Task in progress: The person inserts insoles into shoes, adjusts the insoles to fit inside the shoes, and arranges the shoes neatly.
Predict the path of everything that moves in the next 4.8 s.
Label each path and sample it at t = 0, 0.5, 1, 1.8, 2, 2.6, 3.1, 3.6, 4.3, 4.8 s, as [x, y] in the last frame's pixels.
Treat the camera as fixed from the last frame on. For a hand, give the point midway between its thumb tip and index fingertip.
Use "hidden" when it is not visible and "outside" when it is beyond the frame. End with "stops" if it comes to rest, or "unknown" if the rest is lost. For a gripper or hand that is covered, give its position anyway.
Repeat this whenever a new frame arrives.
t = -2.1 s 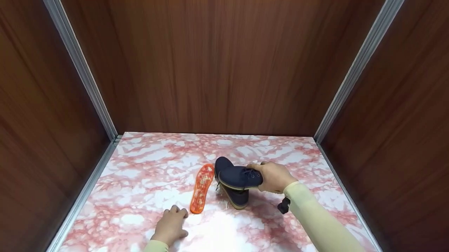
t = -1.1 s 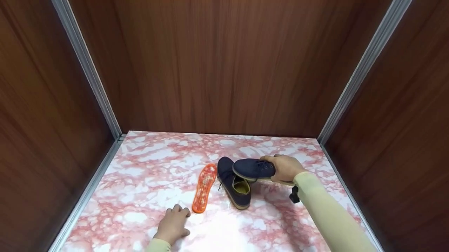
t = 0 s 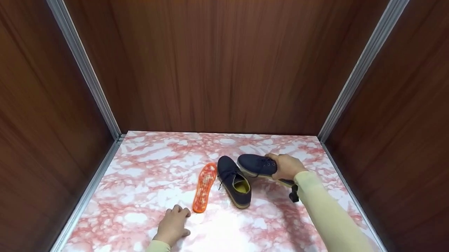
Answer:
navy lace-up shoe: [267, 168] [268, 170] [268, 172] [266, 176] [266, 177] [263, 180] stops
right hand: [272, 165] [272, 164] [272, 163] [271, 166] [269, 168] [267, 170] [267, 170] [265, 172] stops

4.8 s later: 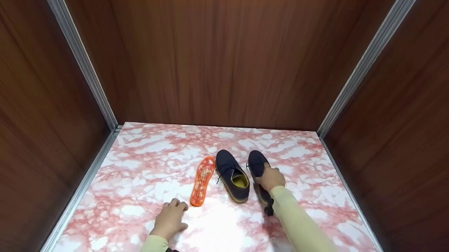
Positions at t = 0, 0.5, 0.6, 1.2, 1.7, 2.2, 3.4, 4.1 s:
right hand: [263, 168] [263, 168] [262, 167] [264, 163] [263, 153] [246, 154] [233, 170] [234, 170]

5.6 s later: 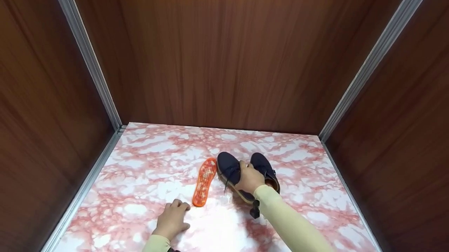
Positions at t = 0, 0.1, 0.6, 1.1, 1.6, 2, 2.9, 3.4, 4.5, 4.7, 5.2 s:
navy lace-up shoe: [238, 178] [238, 178] [238, 177] [236, 175] [232, 176] [231, 181] [231, 187] [231, 192] [227, 203] stops
right hand: [241, 171] [241, 172] [243, 171] [241, 170] [238, 172] [238, 175] [239, 181] [240, 185] [237, 196] stops

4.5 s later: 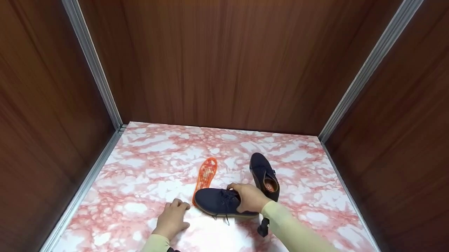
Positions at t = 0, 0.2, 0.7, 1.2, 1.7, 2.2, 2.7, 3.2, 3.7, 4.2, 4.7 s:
orange patterned insole: [205, 181] [205, 181] [205, 181] [205, 181] [205, 181] [205, 181] [205, 181] [204, 177] [210, 174] [220, 177] [230, 178]
left hand: [193, 214] [193, 214] [192, 214] [193, 214] [211, 205] [216, 203] stops
right hand: [237, 196] [237, 197] [236, 198] [237, 198] [235, 199] [235, 201] [226, 180] [210, 178] [204, 186] [214, 182] [226, 180]

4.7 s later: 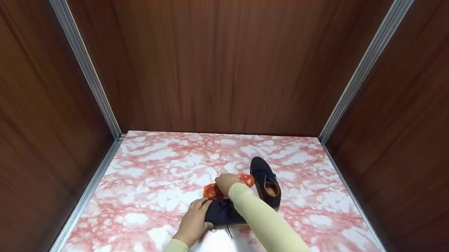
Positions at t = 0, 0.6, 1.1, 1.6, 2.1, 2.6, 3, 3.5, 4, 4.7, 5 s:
orange patterned insole: [229, 185] [226, 183] [224, 168] [228, 171] [230, 177] [232, 185] [233, 183] [233, 183] [230, 178] [236, 171] [245, 177]
right hand: [227, 186] [225, 175] [230, 160] [237, 165] [240, 172] [242, 171] [236, 183] [235, 182] [228, 178] [234, 170] [243, 176]

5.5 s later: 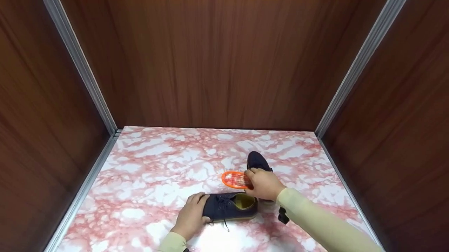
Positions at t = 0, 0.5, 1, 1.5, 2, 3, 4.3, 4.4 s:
orange patterned insole: [249, 182] [255, 188] stops
left hand: [213, 204] [223, 198] [238, 199] [237, 200] stops
right hand: [249, 180] [257, 186] [259, 188] [259, 190] stops

